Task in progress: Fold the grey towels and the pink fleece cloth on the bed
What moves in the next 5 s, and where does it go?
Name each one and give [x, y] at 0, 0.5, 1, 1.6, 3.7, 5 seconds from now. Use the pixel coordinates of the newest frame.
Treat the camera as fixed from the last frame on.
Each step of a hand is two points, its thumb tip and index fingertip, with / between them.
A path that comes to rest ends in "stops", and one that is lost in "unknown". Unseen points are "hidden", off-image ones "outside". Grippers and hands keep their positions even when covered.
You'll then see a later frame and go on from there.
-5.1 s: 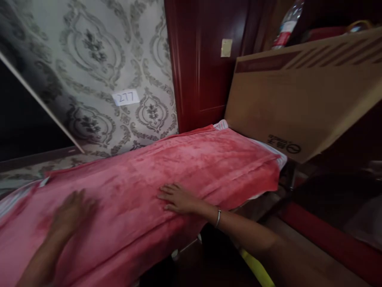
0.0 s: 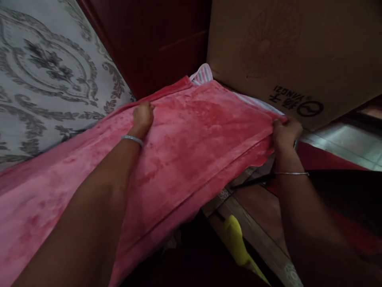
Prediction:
pink fleece cloth: [101, 191] [93, 167] [111, 146] [129, 139] [130, 176] [120, 196]
right hand: [274, 122]/[277, 120] [272, 121]/[274, 120] [271, 119]/[271, 121] [278, 110]/[280, 106] [242, 127]/[251, 107] [136, 147]/[132, 148]

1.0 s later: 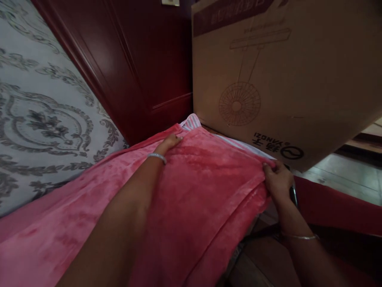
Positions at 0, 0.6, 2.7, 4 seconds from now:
pink fleece cloth: [95, 203] [117, 195] [111, 244] [90, 286]
right hand: [264, 163]/[265, 163] [269, 156]/[269, 152] [238, 179]/[242, 157] [123, 204]/[120, 203]

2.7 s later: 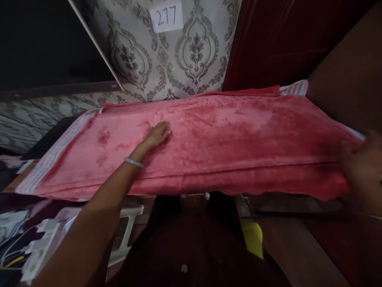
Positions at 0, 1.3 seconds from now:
pink fleece cloth: [194, 137] [187, 144]
left hand: [170, 131]/[168, 123] [167, 117]/[171, 116]
right hand: [333, 136]/[355, 122] [214, 118]/[210, 117]

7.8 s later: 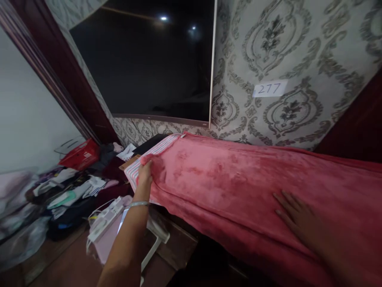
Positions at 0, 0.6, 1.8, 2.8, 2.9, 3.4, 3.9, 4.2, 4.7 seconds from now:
pink fleece cloth: [278, 185] [288, 191] [299, 192] [329, 209] [330, 207] [338, 210] [331, 209] stops
left hand: [154, 159]/[152, 159] [218, 204]/[226, 198] [220, 199]/[230, 189] [247, 221]/[259, 211] [246, 220]/[260, 210] [250, 220]/[265, 211] [242, 190]/[245, 178] [226, 196]/[222, 180] [227, 197]/[223, 181]

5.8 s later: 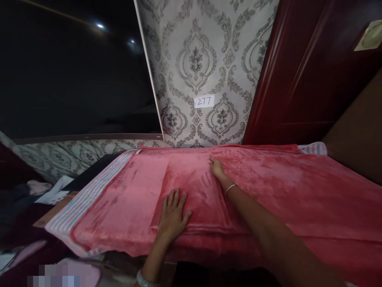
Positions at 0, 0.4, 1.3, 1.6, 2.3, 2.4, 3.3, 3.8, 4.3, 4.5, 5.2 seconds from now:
left hand: [188, 212]/[185, 195] [180, 168]/[181, 162] [188, 166]/[183, 161] unknown
right hand: [210, 163]/[208, 156] [195, 157]/[195, 149] [197, 162]/[202, 157] [193, 176]/[198, 167] [195, 176]/[201, 168] [193, 180]/[198, 169] unknown

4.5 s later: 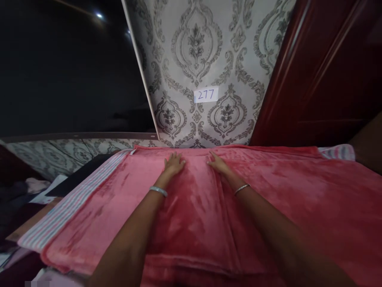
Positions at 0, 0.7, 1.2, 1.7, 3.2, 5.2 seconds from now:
pink fleece cloth: [264, 199] [264, 199] [264, 199] [264, 199] [264, 199] [266, 191]
left hand: [184, 162]/[181, 155] [187, 166]/[182, 159] [184, 164]/[180, 159] [173, 157]/[176, 154] [187, 225]/[185, 202] [236, 192]/[234, 180]
right hand: [210, 163]/[208, 153] [203, 163]/[201, 156] [200, 167]/[206, 160] [199, 167]/[203, 159] [189, 224]/[192, 201] outside

